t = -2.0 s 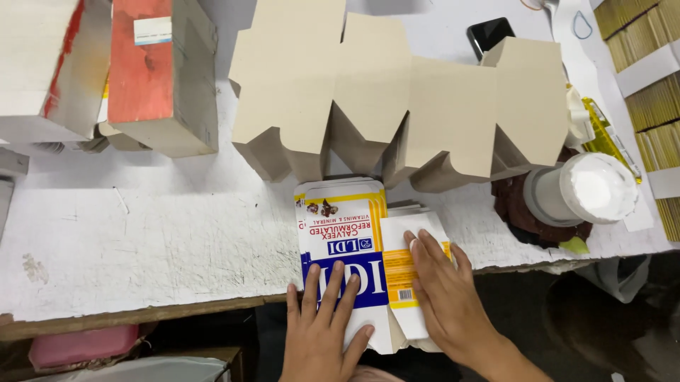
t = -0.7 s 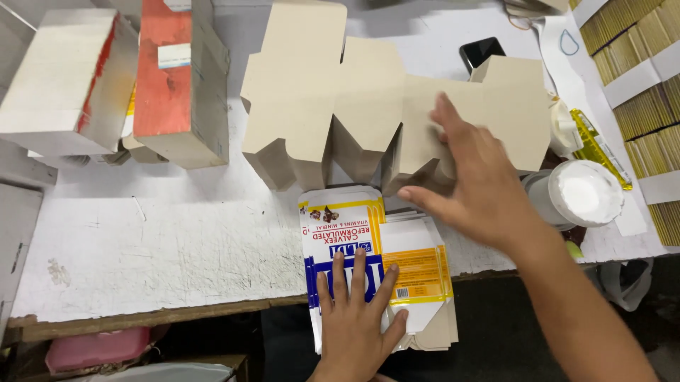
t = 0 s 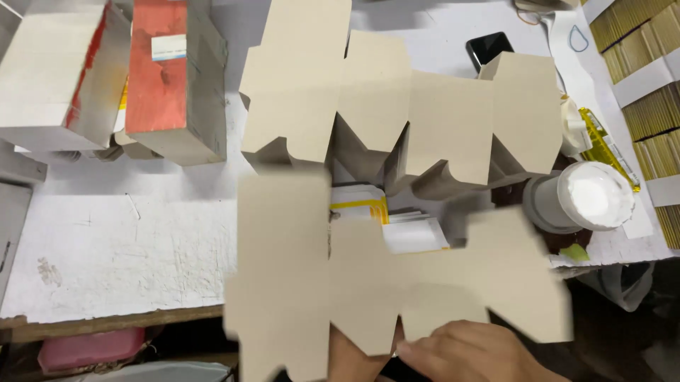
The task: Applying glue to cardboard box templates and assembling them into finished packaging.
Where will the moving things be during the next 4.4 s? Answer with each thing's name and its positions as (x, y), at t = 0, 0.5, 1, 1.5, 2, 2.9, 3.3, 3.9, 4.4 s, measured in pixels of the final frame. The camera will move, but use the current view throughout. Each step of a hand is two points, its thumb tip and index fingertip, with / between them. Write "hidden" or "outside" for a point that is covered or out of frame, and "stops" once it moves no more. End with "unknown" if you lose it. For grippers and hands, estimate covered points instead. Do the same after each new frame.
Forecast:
printed cardboard box template: (388, 286) (374, 292) (388, 289) (387, 291) (392, 289) (378, 278) stops
printed cardboard box template: (388, 98) (388, 98) (388, 98) (388, 98) (388, 98) (388, 98) (388, 98) (388, 98) (371, 299)
left hand: (398, 318)/(391, 301) (379, 338)/(362, 291) (377, 345)/(353, 286) (373, 349)/(353, 287) (387, 350)/(353, 285) (370, 333)/(357, 284) (400, 315)/(384, 272) (408, 315)/(400, 271) (403, 317)/(389, 282)
right hand: (435, 360)/(419, 332) (412, 312)/(424, 263) (416, 291)/(398, 262) (420, 305)/(398, 276) (522, 290)/(518, 250) (411, 272)/(425, 230) (412, 271)/(426, 229) (412, 174)/(421, 82) (426, 355)/(416, 320)

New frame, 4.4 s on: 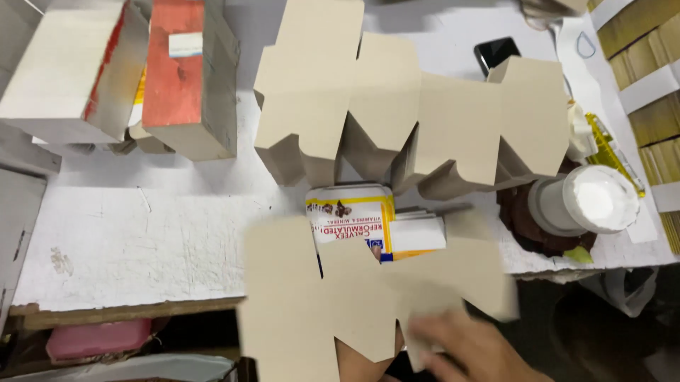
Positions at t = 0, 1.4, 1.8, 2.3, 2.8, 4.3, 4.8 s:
printed cardboard box template: (377, 297) (405, 279) (408, 277) (409, 278) (400, 282) (396, 276) (383, 267)
left hand: (408, 316)/(394, 281) (378, 341)/(361, 276) (378, 340)/(361, 275) (382, 338)/(360, 278) (383, 341)/(361, 276) (404, 358)/(359, 278) (381, 325)/(361, 277)
right hand: (431, 354)/(421, 318) (557, 229)/(639, 163) (552, 224)/(579, 200) (589, 241)/(600, 220) (453, 280)/(446, 256) (521, 282)/(538, 250) (415, 287)/(434, 238)

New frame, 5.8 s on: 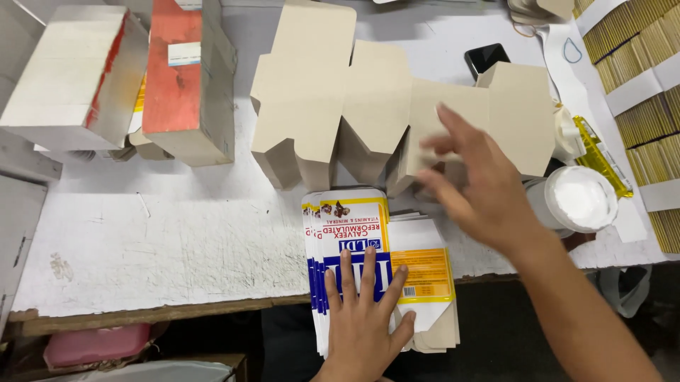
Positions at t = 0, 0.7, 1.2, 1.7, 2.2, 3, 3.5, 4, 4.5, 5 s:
printed cardboard box template: (391, 106) (392, 216) (374, 296) (391, 288) (393, 288) (380, 284) (380, 280) stops
left hand: (410, 315)/(401, 269) (407, 310)/(395, 271) (392, 330)/(374, 289) (377, 338)/(349, 281) (377, 341)/(351, 283) (371, 327)/(349, 280) (375, 324)/(352, 280) (374, 329)/(353, 279) (410, 316)/(403, 270) (410, 317)/(403, 273)
right hand: (428, 177)/(444, 113) (451, 311)/(434, 291) (419, 302)/(422, 258) (423, 295)/(420, 256) (417, 283)/(397, 262) (449, 304)/(453, 257) (405, 286)/(425, 238) (411, 283)/(427, 237) (412, 279)/(427, 234) (423, 175)/(448, 87)

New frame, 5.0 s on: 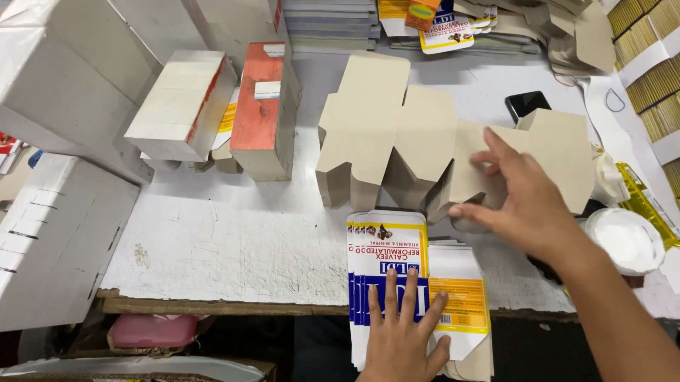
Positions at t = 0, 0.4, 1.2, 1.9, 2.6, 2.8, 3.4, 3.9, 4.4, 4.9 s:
printed cardboard box template: (441, 142) (458, 167) (408, 317) (426, 308) (429, 309) (430, 304) (419, 294) (420, 291) (439, 293) (439, 293)
printed cardboard box template: hidden hidden (434, 139) (434, 139) (434, 139) (434, 139) (434, 139) (434, 139) (434, 139) (433, 237)
left hand: (445, 341)/(441, 297) (444, 339)/(440, 295) (413, 354)/(404, 307) (406, 365)/(386, 300) (403, 365)/(386, 299) (409, 372)/(384, 299) outside/(384, 298) (432, 356)/(398, 289) (441, 343)/(432, 290) (442, 343)/(430, 295)
right hand: (467, 204)/(495, 129) (509, 240)/(517, 218) (447, 330)/(450, 288) (452, 313)/(432, 289) (494, 347)/(483, 315) (555, 333)/(561, 286) (438, 314)/(463, 267) (437, 313)/(460, 266) (459, 220)/(494, 154) (481, 324)/(475, 305)

